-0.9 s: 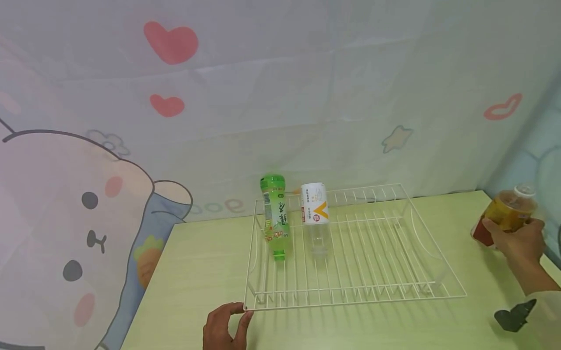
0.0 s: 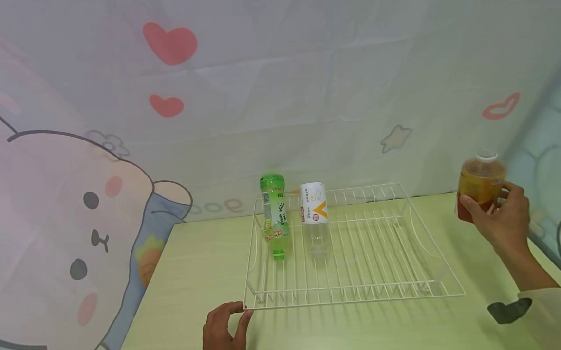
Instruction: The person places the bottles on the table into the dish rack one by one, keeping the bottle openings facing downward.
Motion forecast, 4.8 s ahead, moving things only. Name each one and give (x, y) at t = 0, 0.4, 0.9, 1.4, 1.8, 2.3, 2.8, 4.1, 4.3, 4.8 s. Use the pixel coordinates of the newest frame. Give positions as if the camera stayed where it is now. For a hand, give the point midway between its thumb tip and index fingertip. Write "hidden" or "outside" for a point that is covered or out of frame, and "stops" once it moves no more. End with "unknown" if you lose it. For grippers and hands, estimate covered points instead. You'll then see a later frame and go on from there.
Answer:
red and yellow labeled plastic bottle: (479, 187) (459, 177) (430, 176) (406, 185) (382, 200) (346, 226) (344, 236) (345, 231) (346, 231) (360, 221)
left hand: (247, 301) (246, 300) (246, 298) (247, 289) (264, 275) (298, 251) (307, 242) (303, 244) (303, 246) (286, 255)
right hand: (468, 189) (451, 180) (424, 182) (400, 191) (379, 204) (348, 227) (346, 237) (355, 221) (357, 219) (367, 210)

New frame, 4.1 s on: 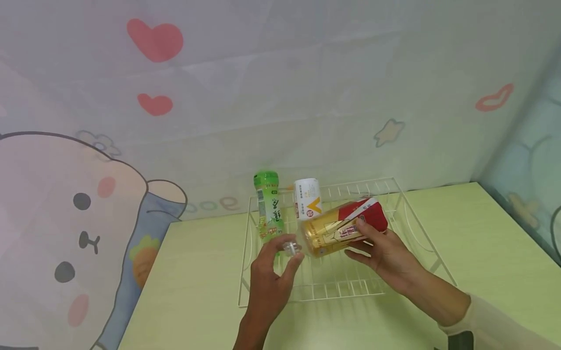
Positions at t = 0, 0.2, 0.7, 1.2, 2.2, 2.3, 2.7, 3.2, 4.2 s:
red and yellow labeled plastic bottle: (338, 227) (339, 227) (353, 217) (368, 208) (379, 195) (379, 194) (373, 199) (363, 206) (351, 207)
left hand: (296, 241) (297, 243) (279, 252) (250, 278) (249, 287) stops
right hand: (349, 217) (350, 215) (360, 205) (373, 197) (381, 180) (379, 178) (370, 182) (359, 188) (350, 190)

